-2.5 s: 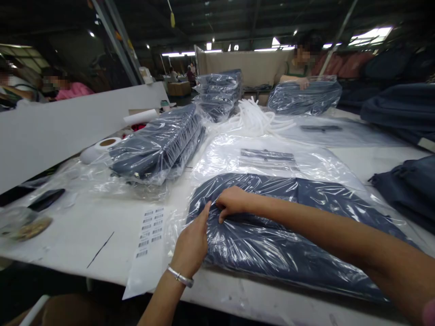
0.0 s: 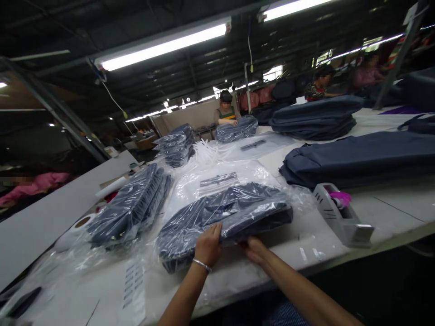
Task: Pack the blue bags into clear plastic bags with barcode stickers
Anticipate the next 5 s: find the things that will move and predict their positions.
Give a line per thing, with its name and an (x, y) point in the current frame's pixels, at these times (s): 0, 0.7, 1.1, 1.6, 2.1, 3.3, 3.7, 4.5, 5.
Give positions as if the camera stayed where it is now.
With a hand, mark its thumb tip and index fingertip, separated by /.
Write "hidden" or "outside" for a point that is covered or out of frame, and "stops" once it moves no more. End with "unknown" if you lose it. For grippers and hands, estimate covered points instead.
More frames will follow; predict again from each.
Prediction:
blue bag wrapped in clear plastic: (224, 220) (212, 219) (233, 243) stops
barcode sticker sheet: (133, 288) (133, 288) (133, 288) (133, 288) (129, 291) outside outside outside outside
left hand: (214, 245)/(221, 224) (191, 239)/(195, 234) (240, 268)/(247, 264) (206, 269)/(203, 252) (132, 311)/(114, 313) outside outside outside outside

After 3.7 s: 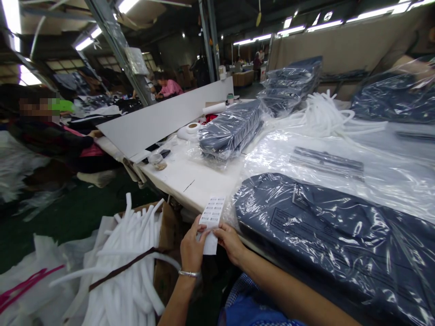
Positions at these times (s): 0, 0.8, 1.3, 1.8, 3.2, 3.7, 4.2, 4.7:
barcode sticker sheet: (211, 219) (210, 219) (205, 204) (219, 190) stops
small barcode sticker: hidden (198, 230) (172, 206) (196, 205) (346, 219) (334, 218) (330, 219) (327, 220)
left hand: (209, 230)/(201, 216) (204, 228)/(197, 215) (171, 212)/(165, 207) (192, 208)/(185, 202) (345, 215)/(333, 197) (330, 213)/(330, 195) (323, 214)/(327, 197) (321, 217)/(327, 201)
right hand: (213, 233)/(212, 227) (212, 231)/(211, 226) (210, 202)/(210, 198) (215, 203)/(219, 193) (356, 222)/(351, 215) (342, 220)/(339, 220) (338, 221)/(338, 214) (334, 222)/(334, 214)

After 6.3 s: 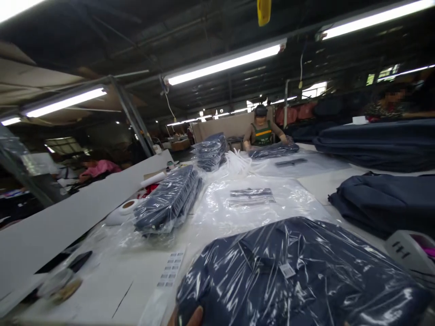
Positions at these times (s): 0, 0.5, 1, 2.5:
blue bag wrapped in clear plastic: (292, 276) (157, 230) (163, 191) (178, 181)
small barcode sticker: (287, 270) (181, 188) hidden hidden

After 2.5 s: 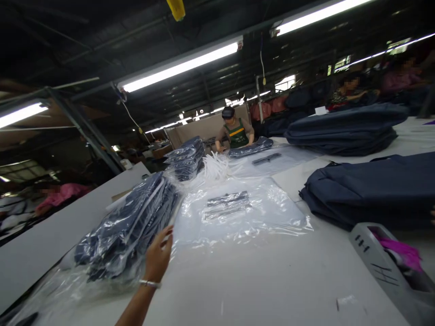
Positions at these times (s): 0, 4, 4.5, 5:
blue fabric bag with handles: (374, 186) (287, 282) (269, 308) (269, 308)
black and white hang tags: hidden (213, 227) (206, 227) (213, 259)
left hand: (173, 235)/(172, 226) (210, 232)/(207, 237) (209, 230)/(203, 225) (212, 264)/(214, 257)

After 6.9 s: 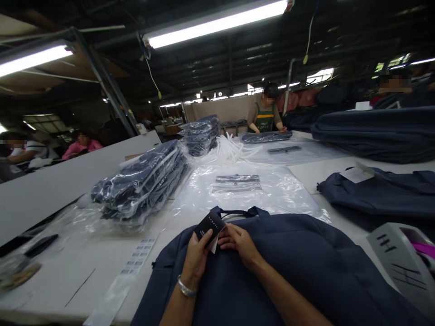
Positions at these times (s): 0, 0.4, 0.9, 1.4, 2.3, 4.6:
blue fabric bag with handles: (275, 270) (275, 270) (275, 270) (275, 270) (274, 309) (250, 286)
black and white hang tags: (210, 228) (218, 234) (220, 243) (222, 256) hidden hidden
left hand: (211, 230)/(208, 222) (205, 237)/(204, 232) (222, 253)/(206, 232) (216, 264)/(212, 240) (218, 269)/(218, 251) outside
right hand: (229, 224)/(219, 228) (224, 230)/(218, 232) (223, 240)/(219, 226) (236, 215)/(229, 208) (238, 296)/(229, 275) outside/(232, 293)

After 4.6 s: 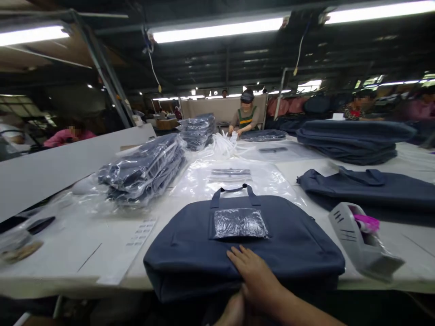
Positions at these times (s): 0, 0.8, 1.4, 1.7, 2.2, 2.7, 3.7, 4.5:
blue fabric bag with handles: (241, 244) (251, 229) (258, 218) stops
left hand: (270, 279)/(274, 288) (235, 262)/(240, 245) (232, 236)/(236, 219) (226, 236)/(233, 224) (221, 191)/(220, 188) (222, 180)/(222, 181) (227, 184)/(226, 184) (221, 187)/(219, 189)

